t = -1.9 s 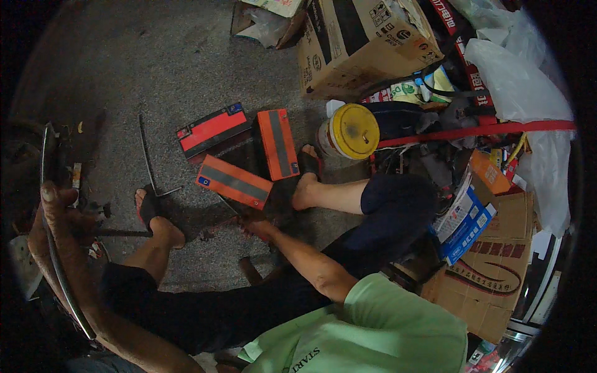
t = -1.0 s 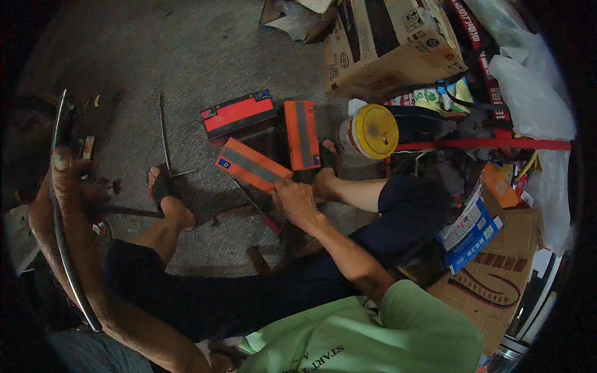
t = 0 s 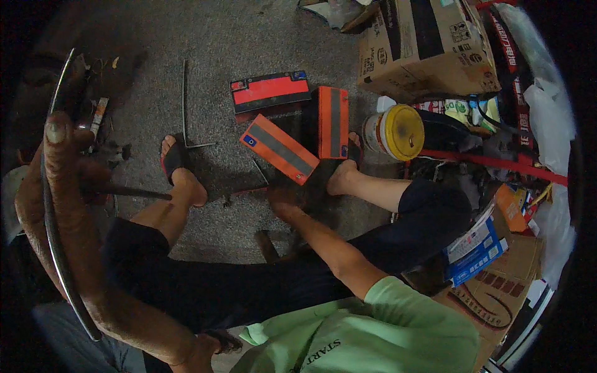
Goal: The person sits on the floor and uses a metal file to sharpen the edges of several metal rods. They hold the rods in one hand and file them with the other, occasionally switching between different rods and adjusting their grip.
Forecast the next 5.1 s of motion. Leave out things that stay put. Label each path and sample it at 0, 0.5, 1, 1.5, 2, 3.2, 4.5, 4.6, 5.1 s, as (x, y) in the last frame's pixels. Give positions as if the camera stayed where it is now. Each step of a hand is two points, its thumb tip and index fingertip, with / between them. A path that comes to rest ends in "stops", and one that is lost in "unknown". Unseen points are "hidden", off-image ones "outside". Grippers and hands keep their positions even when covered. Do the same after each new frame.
T-handle metal socket wrench: (56, 185) (56, 179) (67, 176) (71, 172) (73, 178) (356, 229) (392, 202) (390, 204) (403, 214)
red-handled screwdriver: (265, 178) (265, 178) (265, 178) (265, 178) (269, 189) (248, 184) stops
short red battery cable: (247, 192) (257, 202) (266, 209) (266, 209) (251, 205) hidden hidden hidden hidden
left hand: (58, 100)/(78, 136) (62, 99)/(80, 136) (75, 95)/(87, 136) (75, 106)/(86, 137) (91, 102)/(98, 139) (342, 215)/(347, 205) (380, 226)/(410, 184) (382, 226)/(406, 183) (361, 215)/(369, 185)
right hand: (270, 193)/(270, 190) (281, 197)/(283, 196) (300, 192)/(304, 186) (289, 193)/(294, 185) (266, 207)/(265, 201) (375, 228)/(372, 214) (396, 249)/(397, 223) (390, 246)/(393, 223) (397, 237)/(397, 219)

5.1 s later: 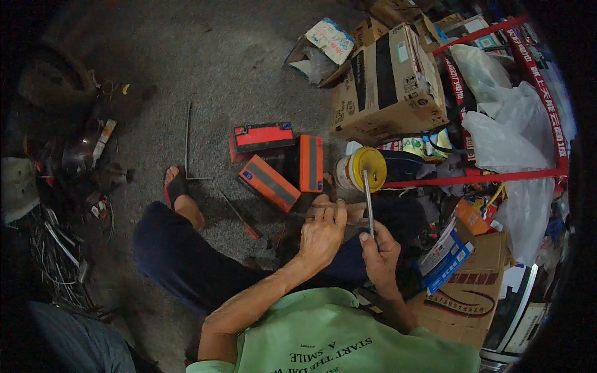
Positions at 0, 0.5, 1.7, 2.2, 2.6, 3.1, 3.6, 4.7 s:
T-handle metal socket wrench: (366, 220) (363, 221) (371, 206) (349, 205) (330, 213) (353, 213) (347, 210) (350, 214)
left hand: (335, 227)/(338, 203) (331, 219)/(333, 200) (325, 225)/(332, 198) (333, 224)/(338, 211) (325, 210)/(328, 197) (338, 220)/(341, 211) stops
right hand: (362, 235)/(361, 223) (360, 232)/(361, 218) (369, 217)/(366, 204) (357, 231)/(347, 218) (363, 220)/(372, 222) (366, 221)/(361, 204) (369, 220)/(364, 209) (360, 225)/(361, 204)

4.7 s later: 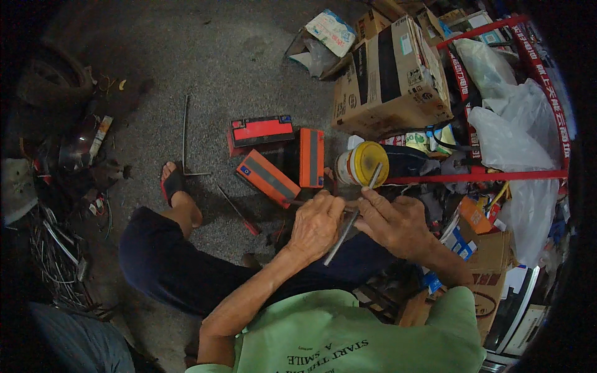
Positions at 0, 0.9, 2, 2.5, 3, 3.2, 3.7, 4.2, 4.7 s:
T-handle metal socket wrench: (352, 213) (345, 223) (321, 184) (312, 180) (310, 180) (318, 189) (317, 200) (304, 203) (271, 169)
left hand: (337, 214)/(340, 205) (322, 217)/(322, 205) (300, 186)/(293, 170) (294, 180)/(285, 167) (293, 179)/(283, 167) (294, 184)/(291, 172) (293, 193)/(289, 180) (256, 181)/(248, 169) (256, 172)/(251, 167)
right hand: (362, 224)/(363, 203) (338, 220)/(337, 210) (322, 190)/(308, 175) (311, 187)/(296, 175) (309, 185)/(292, 173) (315, 191)/(303, 182) (313, 208)/(301, 197) (313, 207)/(303, 193) (280, 178)/(277, 164)

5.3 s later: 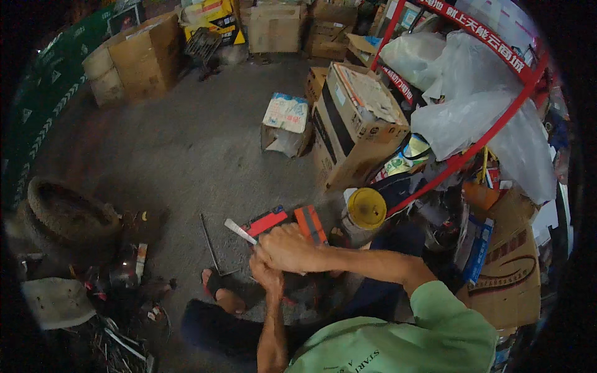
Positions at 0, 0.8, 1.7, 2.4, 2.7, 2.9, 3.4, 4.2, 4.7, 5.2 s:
T-handle metal socket wrench: (266, 246) (262, 254) (266, 236) (288, 248) (283, 250) (285, 248) (335, 249) (169, 304) (115, 272) (111, 262)
left hand: (269, 254)/(264, 250) (267, 252)/(267, 250) (268, 250)/(267, 241) (263, 266)/(260, 261) (263, 264)/(260, 259) (262, 263)/(259, 260) (263, 268)/(259, 265) (190, 283)/(192, 283) (145, 264)/(151, 268) (143, 268)/(142, 268)
right hand: (259, 255)/(271, 251) (265, 247)/(275, 241) (273, 246)/(278, 236) (293, 250)/(304, 251) (286, 254)/(292, 252) (287, 253)/(294, 251) (331, 254)/(337, 255) (315, 289)/(316, 288) (301, 282)/(303, 278) (307, 288)/(311, 284)

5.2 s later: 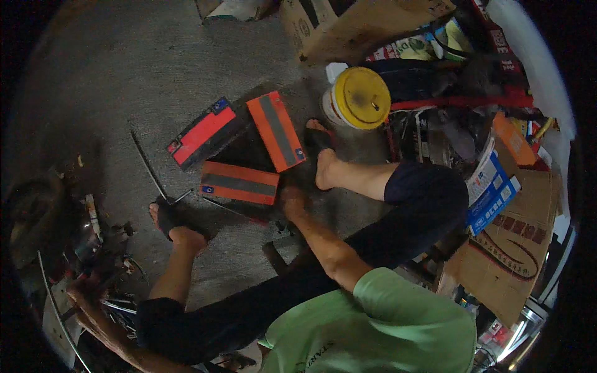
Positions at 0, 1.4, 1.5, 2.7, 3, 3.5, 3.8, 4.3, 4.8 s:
T-handle metal socket wrench: (58, 312) (69, 317) (67, 316) (82, 295) (82, 293) (86, 293) stops
left hand: (79, 294)/(81, 282) (74, 293)/(81, 279) (73, 292)/(81, 279) (84, 283)/(90, 271) stops
right hand: (281, 192)/(285, 186) (290, 194)/(289, 194) (290, 201)/(291, 202) (272, 219)/(275, 218) (212, 188)/(210, 183) (215, 189)/(211, 184) stops

